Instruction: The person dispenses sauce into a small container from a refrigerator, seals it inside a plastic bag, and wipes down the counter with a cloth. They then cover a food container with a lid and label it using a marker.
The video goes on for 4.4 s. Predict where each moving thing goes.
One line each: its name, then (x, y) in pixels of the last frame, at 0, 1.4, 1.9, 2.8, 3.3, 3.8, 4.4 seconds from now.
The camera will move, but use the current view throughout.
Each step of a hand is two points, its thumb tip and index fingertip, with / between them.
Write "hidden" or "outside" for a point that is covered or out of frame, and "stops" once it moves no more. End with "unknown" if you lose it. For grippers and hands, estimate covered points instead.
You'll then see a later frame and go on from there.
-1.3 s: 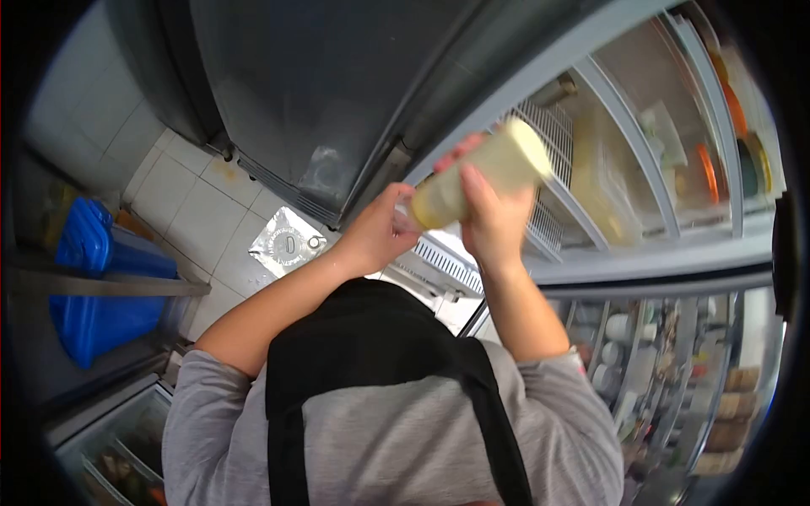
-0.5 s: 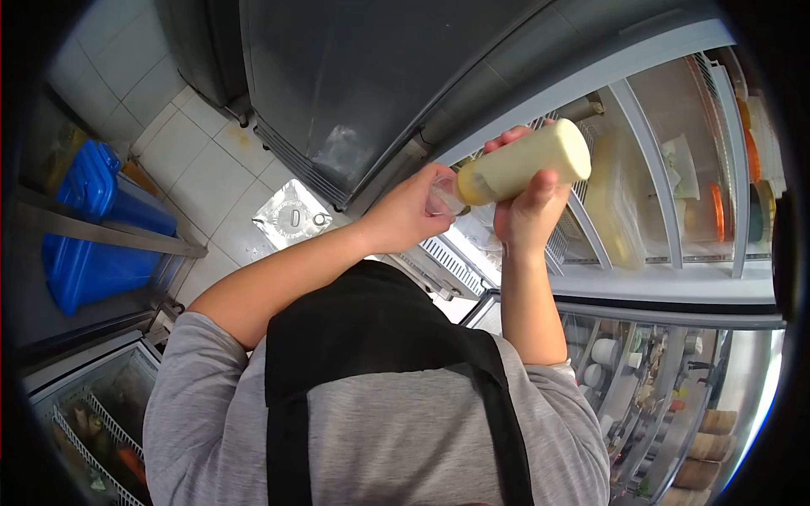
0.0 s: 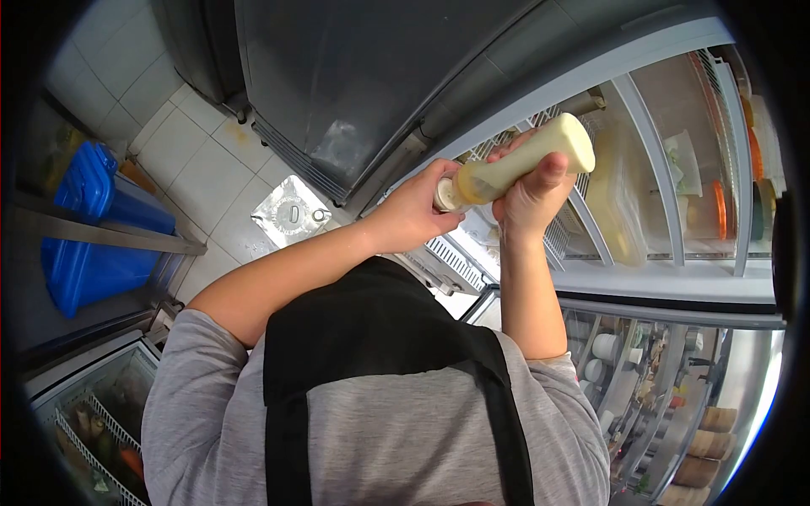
squeeze bottle of pale sauce: (524, 162) (760, 225) hidden hidden hidden hidden hidden
small lidded cup for white sauce: (447, 195) (332, 216) (349, 218) (326, 190) (311, 204) (287, 210) (443, 348)
glass refrigerator door: (652, 405) (652, 405) (652, 405) (601, 428) (612, 443) (649, 270) (649, 270)
left hand: (460, 216)/(460, 175) (343, 230)/(341, 207) (361, 228)/(356, 204) (325, 204)/(337, 182) (311, 219)/(325, 198) (286, 228)/(300, 200) (438, 365)/(454, 342)
right hand: (566, 168)/(533, 129) (749, 238)/(769, 229) (761, 249)/(761, 237) (475, 484)/(478, 477) outside (390, 467)/(390, 470) (404, 441)/(403, 440)

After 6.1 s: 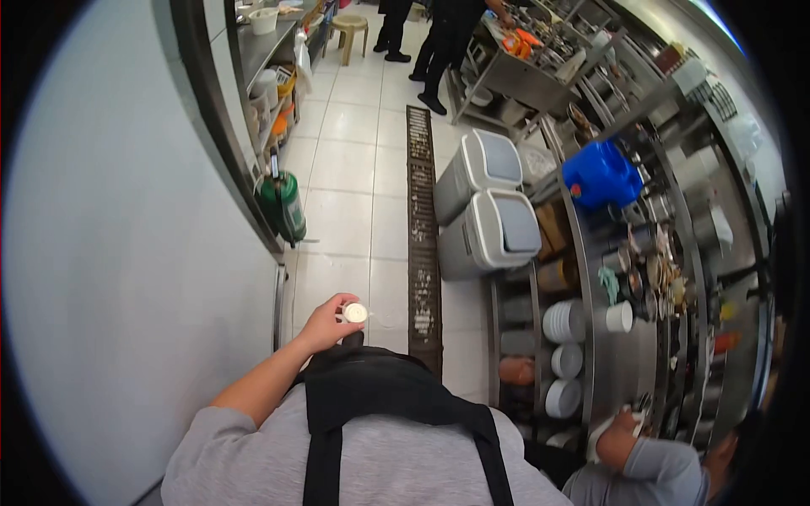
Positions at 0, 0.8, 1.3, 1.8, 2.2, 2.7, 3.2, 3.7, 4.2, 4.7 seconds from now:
small lidded cup for white sauce: (354, 312) (348, 69) (295, 28) (263, 39) (262, 39) (262, 36) stops
small clear plastic bag: hidden hidden hidden hidden hidden hidden hidden (250, 13) (267, 12) (258, 18)
left hand: (362, 326)/(356, 299) (357, 75)/(344, 64) (302, 30)/(292, 25) (268, 40)/(258, 41) (259, 40)/(258, 42) (231, 30)/(221, 32) (129, 38)/(125, 44) (285, 9)/(284, 8) (264, 15)/(254, 15) (269, 16)/(262, 19)
right hand: (461, 406)/(461, 404) (390, 93)/(383, 90) (304, 26)/(300, 24) (268, 37)/(261, 33) (267, 35)/(259, 36) (269, 37)/(259, 33) (270, 35)/(265, 33) (268, 12)/(262, 19) (269, 8)/(264, 6) (264, 20)/(266, 17)

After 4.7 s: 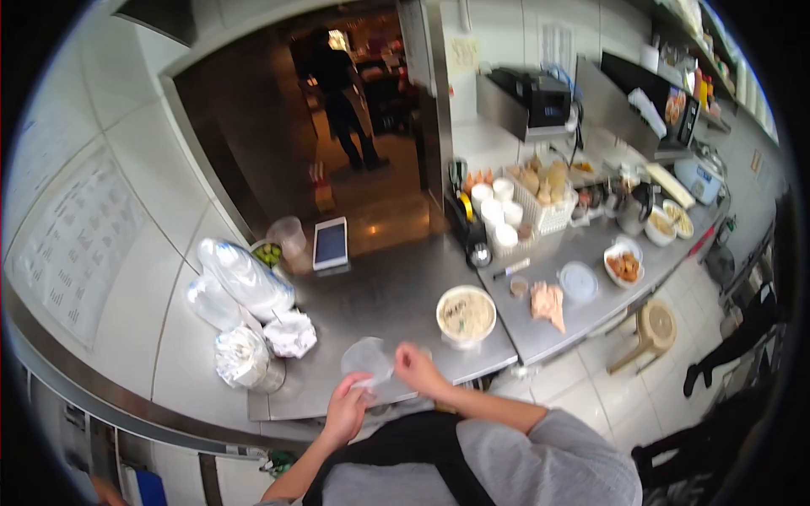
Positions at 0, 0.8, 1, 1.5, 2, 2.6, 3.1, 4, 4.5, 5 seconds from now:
small lidded cup for white sauce: (421, 356) (421, 356) (421, 356) (421, 356) (416, 353) (417, 374) hidden hidden hidden hidden
small clear plastic bag: (368, 364) (373, 390) (370, 389) (370, 405) (383, 386) (412, 380) (419, 373) (405, 368) (409, 386) (396, 373)
small cup of brown sauce: (519, 287) (519, 287) (519, 287) (519, 287) (519, 287) (519, 287) (513, 286) (410, 364) hidden hidden
left hand: (367, 388)/(367, 375) (347, 388)/(348, 378) (375, 396)/(358, 370) (365, 400)/(353, 373) (366, 397)/(374, 389) (410, 386)/(411, 363) (408, 383)/(406, 362) (406, 380)/(410, 357) (399, 369)/(415, 351) (420, 388)/(427, 369)
right hand: (393, 367)/(397, 366) (391, 396)/(384, 377) (385, 391)/(381, 378) (391, 404)/(385, 386) (417, 370)/(405, 354) (425, 384)/(423, 368) (514, 292)/(515, 277) (410, 376)/(409, 353) (412, 388)/(405, 370) (409, 380)/(401, 374)

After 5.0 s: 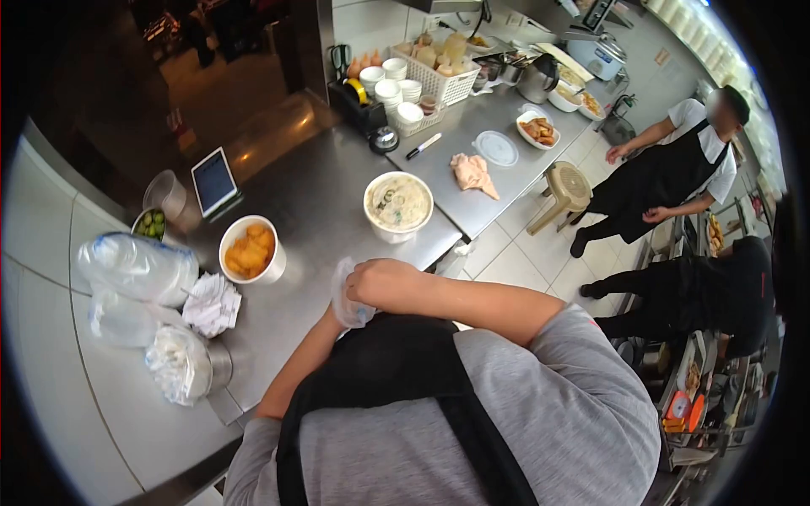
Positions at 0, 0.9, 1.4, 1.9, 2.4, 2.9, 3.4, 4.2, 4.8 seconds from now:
small clear plastic bag: (349, 296) (357, 306) (356, 292) (477, 237) (587, 251) (597, 195) (585, 138) (531, 152) (529, 142)
left hand: (379, 302)/(378, 278) (360, 307)/(358, 295) (345, 302)/(344, 292) (464, 235)/(463, 230) (583, 254)/(582, 248) (589, 196)/(590, 188) (579, 138)/(580, 133) (519, 168)/(517, 160) (511, 159)/(501, 157)
right hand: (371, 299)/(360, 296) (369, 310)/(378, 308) (386, 301)/(388, 290) (436, 260)/(427, 269) (584, 255)/(580, 256) (591, 194)/(587, 183) (586, 144)/(582, 137) (565, 83)/(564, 85) (576, 85)/(572, 88)

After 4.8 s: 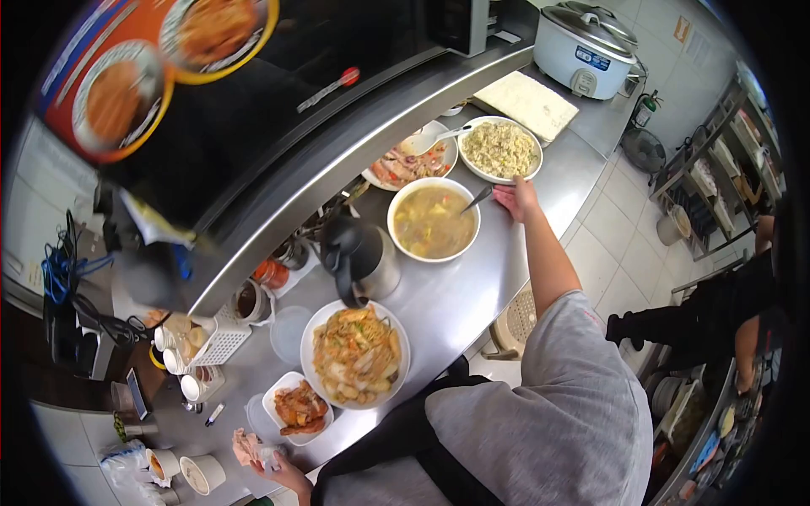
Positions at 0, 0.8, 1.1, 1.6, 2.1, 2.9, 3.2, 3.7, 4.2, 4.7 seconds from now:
white dish of fried rice: (500, 149) (510, 133) (473, 119) stops
white plate of fish with spoon: (410, 158) (410, 158) (410, 158) (420, 151) (491, 115) (583, 170) (572, 166) (549, 156) (545, 148) (545, 148)
white bowl of soup with spoon: (433, 220) (433, 220) (433, 220) (433, 220) (435, 219) (458, 186) (467, 181) (474, 175) (473, 168) (473, 168)
left hand: (273, 454)/(250, 460) (283, 458)/(268, 478) (353, 459)/(357, 469) (451, 359)/(440, 350) (430, 265)/(409, 261) (447, 212)/(429, 208) (455, 203)/(437, 199) (461, 196)/(444, 192) (463, 258)/(438, 245) (449, 415)/(425, 415)
right hand: (514, 175)/(511, 178) (521, 155)/(520, 151) (490, 159)/(487, 163) (451, 157)/(445, 154) (533, 134)/(522, 131) (613, 198)/(605, 195) (605, 187)/(597, 184) (586, 171)/(580, 173) (546, 205)/(546, 201) (366, 175)/(366, 167)

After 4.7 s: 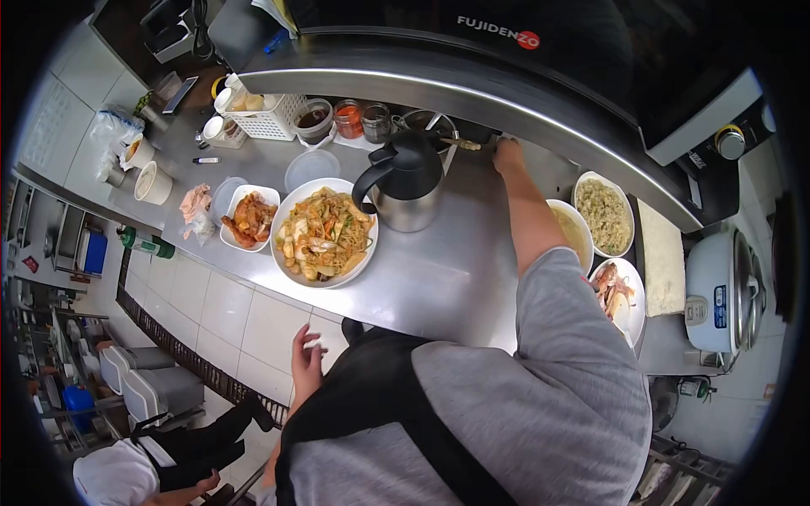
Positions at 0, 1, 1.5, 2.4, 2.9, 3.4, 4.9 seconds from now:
left hand: (319, 348)/(307, 327) (285, 407)/(268, 392) (253, 411)/(244, 406) (289, 461)/(284, 464) (249, 440)/(242, 439) (226, 425)/(217, 422) (82, 456)/(82, 462)
right hand: (494, 148)/(501, 143) (544, 170)/(542, 161) (246, 325)/(245, 327) (208, 362)/(211, 360) (265, 311)/(268, 309) (281, 310)/(282, 305) (201, 303)/(202, 291)

